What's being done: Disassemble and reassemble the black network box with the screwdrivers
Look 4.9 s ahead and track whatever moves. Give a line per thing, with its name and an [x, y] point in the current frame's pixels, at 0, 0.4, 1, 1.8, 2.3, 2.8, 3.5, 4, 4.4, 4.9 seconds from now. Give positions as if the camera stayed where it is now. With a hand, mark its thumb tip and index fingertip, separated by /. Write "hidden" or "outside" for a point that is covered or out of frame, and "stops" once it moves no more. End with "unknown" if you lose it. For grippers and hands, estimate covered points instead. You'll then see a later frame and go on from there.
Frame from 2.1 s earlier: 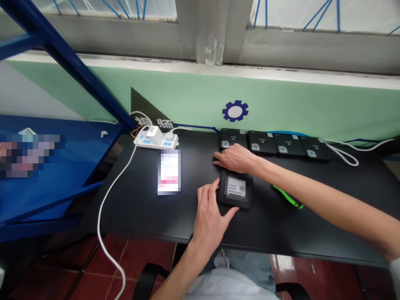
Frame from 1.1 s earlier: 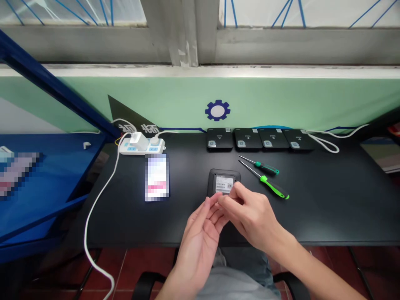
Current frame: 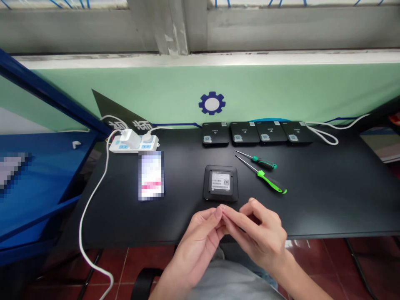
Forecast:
left hand: [223, 208]/[229, 215] [226, 207]/[230, 218] [197, 207]/[211, 200] [189, 206]/[201, 195] [195, 196]/[214, 189] [194, 205]/[214, 202] [182, 200]/[208, 195] [205, 217]/[209, 205] [210, 210]/[211, 208] [196, 195]/[196, 198]
right hand: [230, 213]/[222, 208] [229, 213]/[222, 209] [237, 176]/[235, 178] [238, 178]/[233, 176] [211, 216]/[202, 215] [208, 228]/[208, 235] [208, 230]/[201, 230] [208, 221]/[200, 225] [212, 214]/[208, 218] [222, 171]/[220, 174]

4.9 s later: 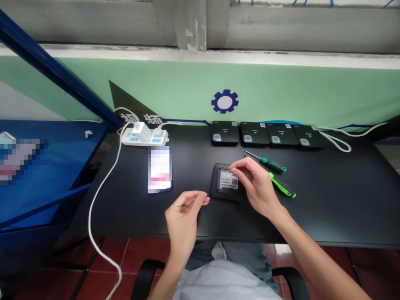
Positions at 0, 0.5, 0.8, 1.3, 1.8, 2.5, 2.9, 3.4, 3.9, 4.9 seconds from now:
lime green and black screwdriver: [273, 178] [273, 178] [273, 178] [273, 178] [273, 178] [273, 178] [273, 178] [273, 178] [273, 176] [277, 170]
left hand: [204, 191]/[203, 195] [211, 195]/[213, 196] [212, 196]/[214, 197] [211, 198]/[213, 197] [212, 195]/[214, 196] [217, 189]/[219, 188] [218, 191]/[218, 186] [201, 194]/[203, 217] [225, 197]/[212, 176] [237, 199]/[223, 171]
right hand: [232, 169]/[229, 173] [225, 164]/[222, 165] [222, 165]/[220, 168] [221, 167]/[217, 170] [223, 167]/[217, 169] [227, 165]/[221, 167] [227, 165]/[221, 167] [273, 171]/[270, 167] [281, 185]/[278, 178] [284, 176]/[280, 166]

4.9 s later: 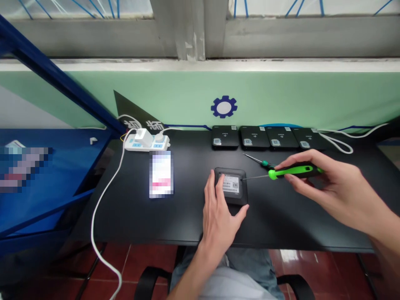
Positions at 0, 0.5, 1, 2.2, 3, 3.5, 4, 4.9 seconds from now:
lime green and black screwdriver: [278, 173] [251, 158] [252, 160] [251, 162] [248, 160] [251, 159] [248, 162] [254, 160]
left hand: [239, 203]/[225, 175] [238, 196]/[222, 170] [238, 196]/[221, 172] [238, 195]/[222, 171] [239, 196]/[222, 171] [239, 196]/[222, 171] [239, 196]/[221, 171] [238, 196]/[215, 168]
right hand: [285, 179]/[281, 169] [249, 153]/[255, 155] [250, 153]/[262, 160] [254, 156]/[261, 165] [252, 160]/[253, 165] [252, 162]/[251, 156] [255, 161]/[247, 156] [250, 162]/[252, 158]

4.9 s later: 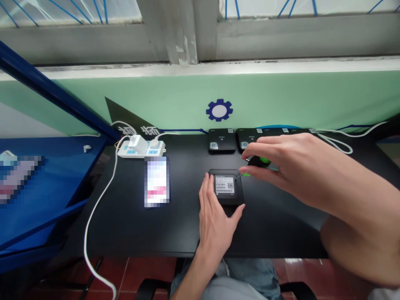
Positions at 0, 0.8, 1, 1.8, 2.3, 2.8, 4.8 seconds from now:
lime green and black screwdriver: [250, 168] [248, 167] [244, 171] [245, 171] [245, 176] [242, 179] [247, 185]
left hand: [237, 202]/[212, 175] [238, 201]/[214, 174] [238, 202]/[214, 174] [234, 204]/[215, 175] [229, 203]/[207, 173] [222, 206]/[206, 171] [235, 206]/[234, 162]
right hand: [246, 170]/[248, 165] [247, 167]/[254, 166] [250, 171]/[239, 167] [246, 170]/[242, 171] [248, 178]/[242, 176] [243, 183]/[238, 178] [253, 200]/[245, 190]

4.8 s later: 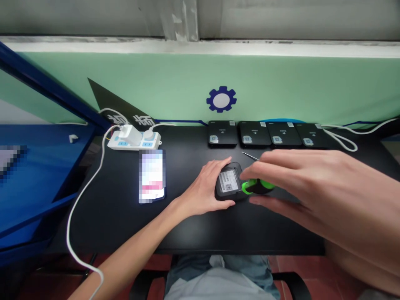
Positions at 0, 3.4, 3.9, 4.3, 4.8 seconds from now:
lime green and black screwdriver: [251, 187] [249, 161] stops
right hand: [257, 204]/[248, 192] [247, 149]/[260, 153] [249, 150]/[254, 151] [249, 148]/[261, 152] [248, 151]/[257, 153]

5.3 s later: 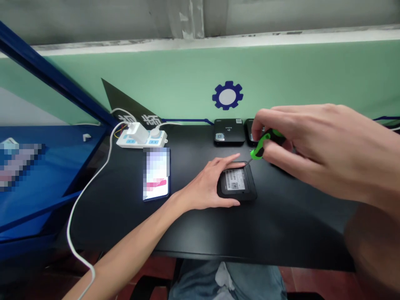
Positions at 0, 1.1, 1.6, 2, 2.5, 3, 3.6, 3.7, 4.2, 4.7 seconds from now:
lime green and black screwdriver: [259, 151] [259, 153] [256, 152] [256, 152] [256, 152] [257, 154] [242, 154] [239, 154] [228, 153] [231, 152]
left hand: [241, 207]/[243, 153] [241, 207]/[243, 154] [241, 203]/[239, 152] [230, 177]/[228, 150] [231, 177]/[228, 153] [231, 178]/[227, 154] [232, 179]/[225, 154] [232, 179]/[225, 156] [234, 179]/[227, 156] [235, 180]/[228, 159]

